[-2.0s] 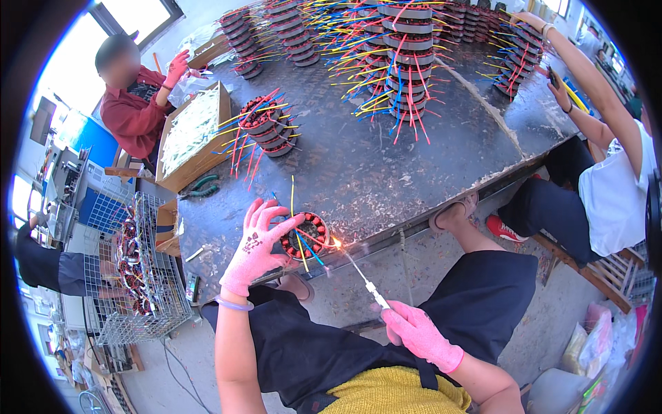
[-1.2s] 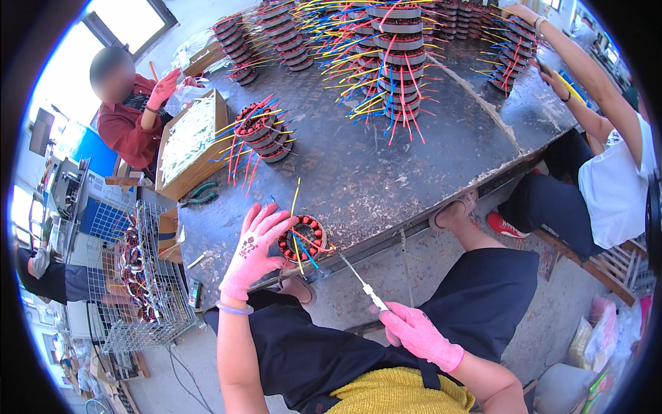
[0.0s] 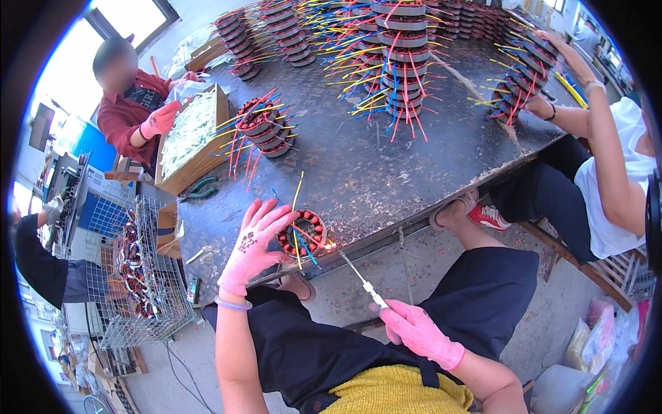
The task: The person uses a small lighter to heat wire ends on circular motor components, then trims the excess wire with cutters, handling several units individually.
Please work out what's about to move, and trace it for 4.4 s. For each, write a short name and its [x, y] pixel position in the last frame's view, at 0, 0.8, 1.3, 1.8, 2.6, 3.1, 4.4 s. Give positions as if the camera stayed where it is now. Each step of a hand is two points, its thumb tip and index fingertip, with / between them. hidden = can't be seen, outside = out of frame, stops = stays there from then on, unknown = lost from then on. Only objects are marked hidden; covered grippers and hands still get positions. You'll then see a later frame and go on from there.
round motor stator with colored wires: [302, 233] [302, 233] [302, 233] [302, 233] [302, 233] [305, 241] [302, 251]
slim white-handled torch lighter: [374, 294] [374, 294] [375, 293] [375, 294] [375, 293] [398, 289] [409, 290]
right hand: [382, 312]/[369, 308] [383, 312]/[370, 310] [384, 312]/[371, 310] [384, 312]/[371, 311] [384, 312]/[371, 310] [406, 308]/[392, 303] [419, 311]/[401, 304]

